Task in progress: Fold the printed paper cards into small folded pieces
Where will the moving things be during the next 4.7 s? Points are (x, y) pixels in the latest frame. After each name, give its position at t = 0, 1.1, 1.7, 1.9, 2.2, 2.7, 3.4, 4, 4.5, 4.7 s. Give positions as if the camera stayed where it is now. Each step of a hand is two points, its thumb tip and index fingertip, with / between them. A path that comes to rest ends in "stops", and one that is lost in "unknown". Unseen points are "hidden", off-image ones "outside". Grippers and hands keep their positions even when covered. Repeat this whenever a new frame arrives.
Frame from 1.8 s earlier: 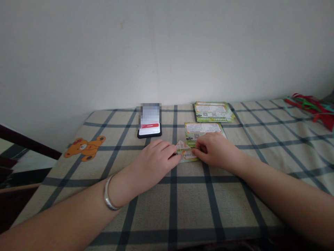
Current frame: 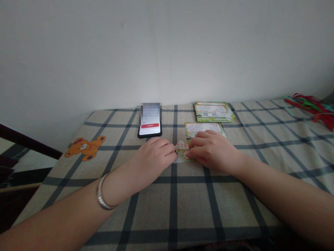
left hand: (172, 159)/(174, 159) (164, 157)/(164, 161) (171, 155)/(169, 155) (171, 156)/(173, 150) (172, 155)/(177, 144) (175, 161)/(179, 144) (175, 159)/(180, 145) (172, 148)/(176, 150) (172, 151)/(174, 155) (171, 152)/(177, 154)
right hand: (193, 155)/(189, 158) (205, 152)/(200, 159) (195, 152)/(193, 149) (192, 154)/(190, 148) (192, 154)/(189, 148) (191, 158)/(185, 152) (190, 155)/(191, 151) (196, 145)/(195, 147) (195, 152)/(192, 154) (195, 153)/(193, 154)

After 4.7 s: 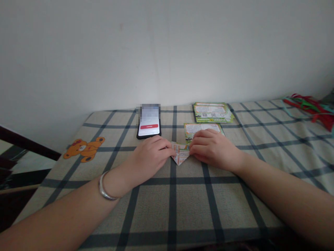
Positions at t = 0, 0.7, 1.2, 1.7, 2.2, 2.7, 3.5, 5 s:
left hand: (169, 154)/(175, 156) (175, 160)/(178, 155) (171, 158)/(175, 155) (171, 157)/(174, 155) (167, 156)/(174, 156) (168, 154)/(174, 157) (167, 153)/(176, 155) (174, 158)/(170, 158)
right hand: (193, 154)/(191, 155) (190, 161)/(186, 158) (190, 162)/(186, 157) (192, 151)/(186, 148) (190, 152)/(184, 148) (189, 155)/(183, 153) (190, 152)/(188, 150) (190, 152)/(189, 153)

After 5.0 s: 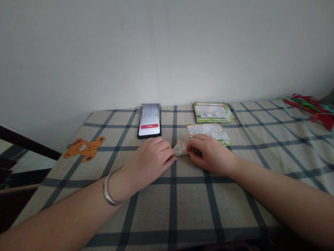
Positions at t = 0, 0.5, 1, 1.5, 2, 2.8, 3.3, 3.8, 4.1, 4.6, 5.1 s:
left hand: (175, 158)/(171, 158) (176, 156)/(171, 157) (175, 155)/(170, 156) (174, 152)/(170, 152) (174, 153)/(172, 150) (174, 156)/(180, 155) (174, 156)/(181, 153) (173, 158)/(181, 154) (173, 158)/(180, 154) (171, 157)/(178, 155) (169, 157)/(172, 158)
right hand: (191, 152)/(190, 153) (186, 152)/(188, 153) (186, 151)/(187, 152) (185, 150)/(186, 152) (185, 150)/(186, 150) (189, 151)/(186, 149) (189, 151)/(186, 152) (190, 154)/(187, 156) (192, 153)/(190, 156) (199, 153)/(196, 156) (202, 152)/(198, 156)

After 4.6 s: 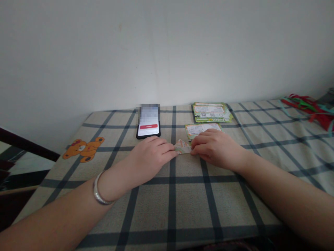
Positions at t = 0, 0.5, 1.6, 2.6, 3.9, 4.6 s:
left hand: (169, 157)/(176, 154) (167, 156)/(171, 158) (165, 158)/(169, 156) (172, 155)/(170, 151) (173, 154)/(178, 148) (176, 155)/(181, 153)
right hand: (197, 153)/(194, 156) (200, 151)/(196, 156) (202, 146)/(200, 151) (190, 153)/(187, 148) (189, 151)/(188, 150) (191, 149)/(189, 148)

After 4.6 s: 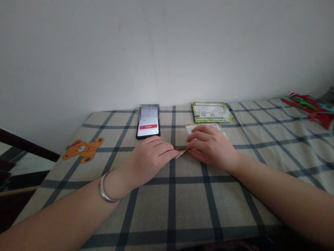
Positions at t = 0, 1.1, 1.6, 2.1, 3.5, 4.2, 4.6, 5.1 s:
left hand: (175, 156)/(180, 153) (176, 156)/(175, 155) (174, 153)/(173, 153) (175, 153)/(174, 155) (177, 157)/(174, 159) stops
right hand: (190, 149)/(188, 148) (184, 154)/(182, 154) (186, 153)/(184, 152) (185, 153)/(182, 150) (184, 152)/(183, 151) (183, 154)/(181, 153) (185, 152)/(183, 152) (183, 154)/(182, 154)

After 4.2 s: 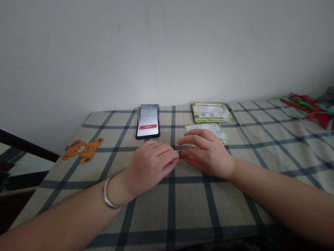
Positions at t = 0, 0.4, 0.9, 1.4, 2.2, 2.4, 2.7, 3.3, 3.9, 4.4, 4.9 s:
folded printed paper card: (178, 154) (178, 153) (178, 154) (177, 152) (177, 151) (177, 151) (176, 153) (174, 148) (177, 141) stops
left hand: (177, 158)/(176, 159) (176, 156)/(174, 159) (176, 155)/(175, 159) (174, 154)/(174, 158) (175, 154)/(173, 155) (174, 153)/(173, 154) (175, 154)/(174, 154) (173, 151)/(170, 153) (167, 147)/(170, 145) (166, 149)/(171, 137) (168, 147)/(168, 143)
right hand: (183, 156)/(181, 155) (185, 153)/(184, 154) (184, 156)/(182, 155) (185, 152)/(183, 153) (186, 152)/(184, 149) (183, 152)/(182, 147) (183, 153)/(182, 154) (188, 149)/(187, 151) (191, 142)/(193, 143) (190, 138)/(190, 139) (189, 138)/(189, 135)

